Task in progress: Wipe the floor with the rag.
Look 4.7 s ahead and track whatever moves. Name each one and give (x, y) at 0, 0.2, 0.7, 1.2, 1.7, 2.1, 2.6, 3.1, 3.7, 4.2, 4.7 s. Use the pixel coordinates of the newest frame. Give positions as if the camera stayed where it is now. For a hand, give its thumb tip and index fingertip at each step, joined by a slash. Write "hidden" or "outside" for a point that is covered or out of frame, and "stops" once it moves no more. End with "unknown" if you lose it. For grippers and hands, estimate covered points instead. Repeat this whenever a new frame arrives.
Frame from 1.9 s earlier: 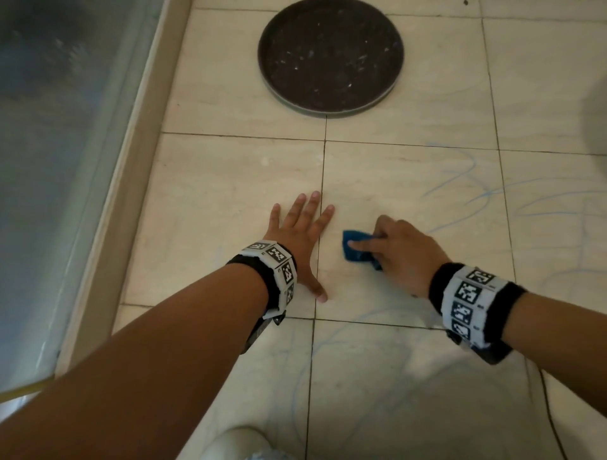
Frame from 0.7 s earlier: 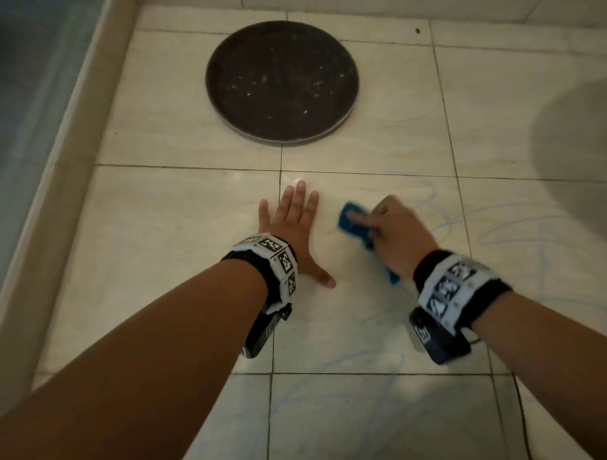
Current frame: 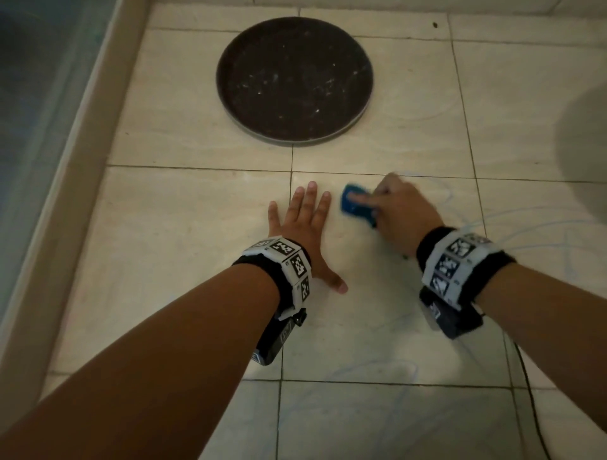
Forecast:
blue rag: (358, 204) (373, 192) (355, 194) (428, 169) (432, 192) (415, 211) (407, 228) (367, 283) (392, 274) (352, 307) (341, 346)
left hand: (343, 290)/(324, 191) (344, 290)/(325, 192) (344, 291)/(324, 192) (345, 291)/(326, 191) (343, 292)/(326, 192) (357, 304)/(340, 213) (342, 331)/(342, 229) (343, 331)/(341, 230) (342, 339)/(334, 235) (298, 366)/(314, 258) (310, 361)/(316, 256)
right hand: (374, 206)/(352, 188) (384, 200)/(376, 178) (362, 200)/(351, 184) (428, 171)/(434, 159) (438, 199)/(438, 183) (419, 215)/(419, 203) (404, 231)/(414, 221) (379, 292)/(355, 267) (405, 274)/(386, 255) (363, 319)/(339, 297) (356, 357)/(329, 335)

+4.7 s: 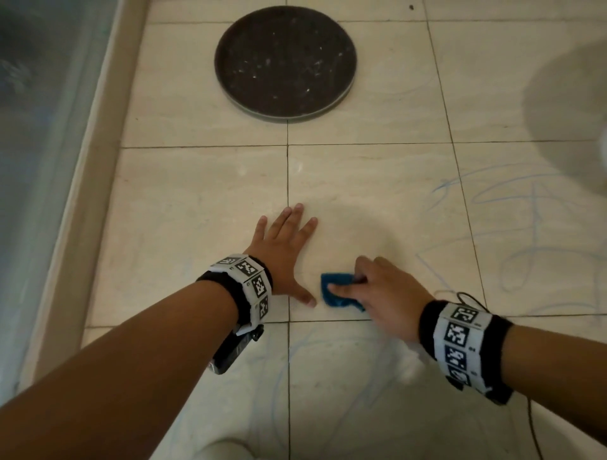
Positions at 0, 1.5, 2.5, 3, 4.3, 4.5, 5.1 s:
blue rag: (340, 290) (434, 172) (421, 204) (396, 227) (429, 238) (390, 291) (420, 250)
left hand: (314, 304)/(314, 216) (352, 265)/(347, 179) (359, 273)/(356, 185) (356, 292)/(358, 203) (362, 317)/(362, 222) stops
right hand: (353, 299)/(329, 282) (444, 178)/(432, 161) (430, 210)/(419, 191) (407, 246)/(391, 218) (440, 246)/(430, 225) (401, 299)/(375, 274) (422, 259)/(416, 238)

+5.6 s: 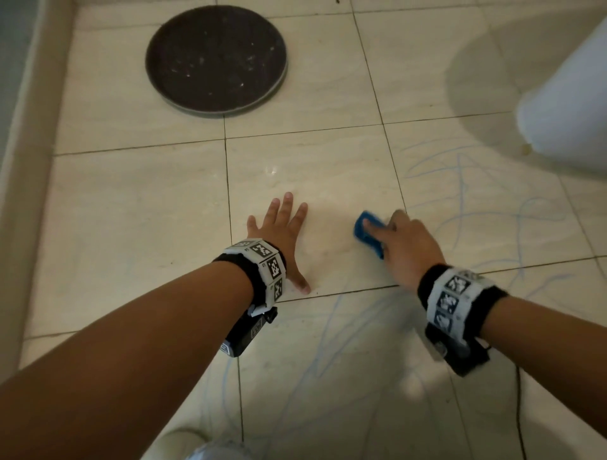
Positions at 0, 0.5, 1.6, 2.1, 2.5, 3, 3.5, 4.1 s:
blue rag: (370, 232) (364, 281) (358, 274) (364, 283) (398, 212) (430, 167) (428, 172) (394, 164)
left hand: (306, 292)/(302, 203) (306, 293)/(303, 204) (306, 293)/(303, 202) (305, 293)/(303, 203) (344, 266)/(340, 185) (369, 216)/(361, 124) (390, 211)/(388, 143) (394, 221)/(382, 143)
right hand: (371, 239)/(369, 222) (362, 289)/(369, 285) (363, 275)/(354, 277) (363, 291)/(361, 276) (411, 217)/(392, 196) (449, 167)/(422, 144) (445, 177)/(425, 155) (407, 173)/(387, 159)

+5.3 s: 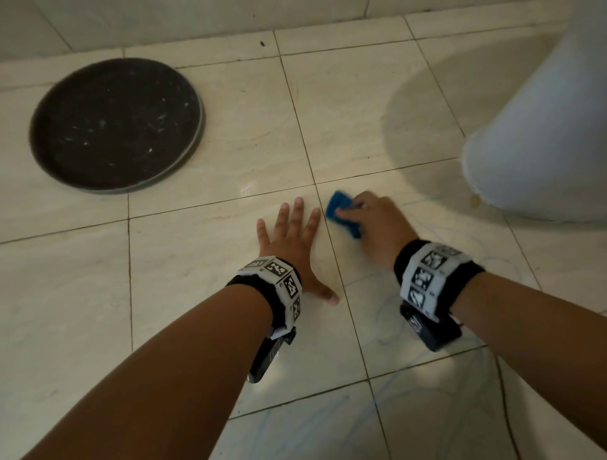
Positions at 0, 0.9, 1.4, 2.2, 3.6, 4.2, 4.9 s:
blue rag: (342, 212) (419, 189) (387, 211) (346, 266) (365, 319) (414, 291) (469, 239)
left hand: (333, 300)/(316, 207) (334, 302)/(316, 208) (334, 302)/(316, 208) (316, 333)/(302, 233) (341, 338)/(336, 238) stops
right hand: (362, 226)/(337, 205) (422, 201)/(419, 185) (409, 226)/(386, 210) (375, 277)/(345, 262) (390, 335)/(365, 322) (428, 309)/(405, 290) (469, 250)/(465, 232)

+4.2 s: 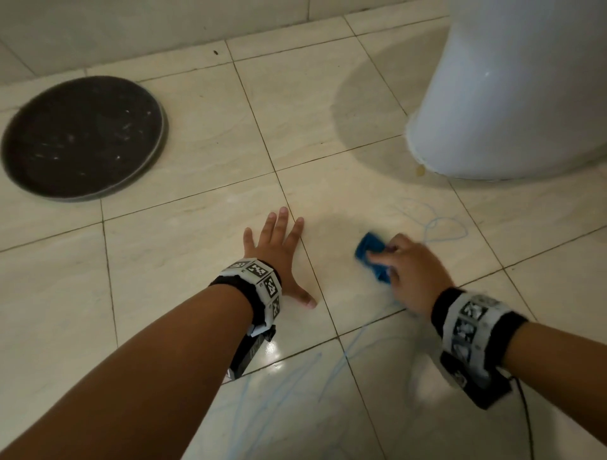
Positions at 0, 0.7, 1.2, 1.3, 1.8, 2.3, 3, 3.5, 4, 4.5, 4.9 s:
blue rag: (374, 255) (420, 204) (372, 239) (418, 212) (425, 213) (428, 228) (442, 232) (406, 251) (368, 270) (374, 277) (374, 282)
right hand: (387, 269)/(366, 255) (420, 214)/(416, 199) (390, 247)/(371, 235) (430, 225)/(412, 210) (435, 228)/(421, 207) (441, 250)/(422, 228) (455, 249)/(436, 228) (423, 268)/(399, 245) (381, 291)/(361, 267) (384, 294)/(368, 274) (388, 297)/(363, 283)

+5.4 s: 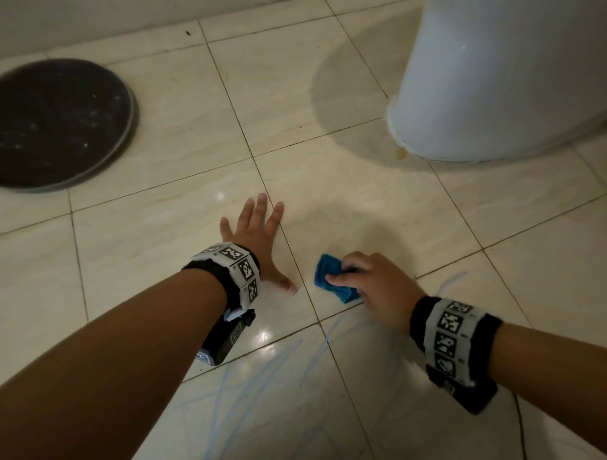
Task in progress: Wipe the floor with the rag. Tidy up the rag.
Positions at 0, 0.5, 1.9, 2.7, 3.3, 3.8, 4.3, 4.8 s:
blue rag: (335, 278) (368, 239) (307, 228) (278, 242) (293, 237) (304, 233) (292, 241) (317, 230)
left hand: (293, 293)/(278, 203) (294, 292)/(278, 202) (291, 230)/(285, 215) (267, 200)/(269, 205) (259, 210)/(260, 200) (292, 229)/(294, 186) (292, 202)/(286, 212) (279, 216)/(276, 205)
right hand: (356, 291)/(328, 278) (380, 254)/(364, 235) (316, 199)/(298, 180) (307, 229)/(296, 202) (315, 216)/(307, 205) (322, 231)/(298, 219) (304, 235)/(299, 219) (330, 213)/(317, 211)

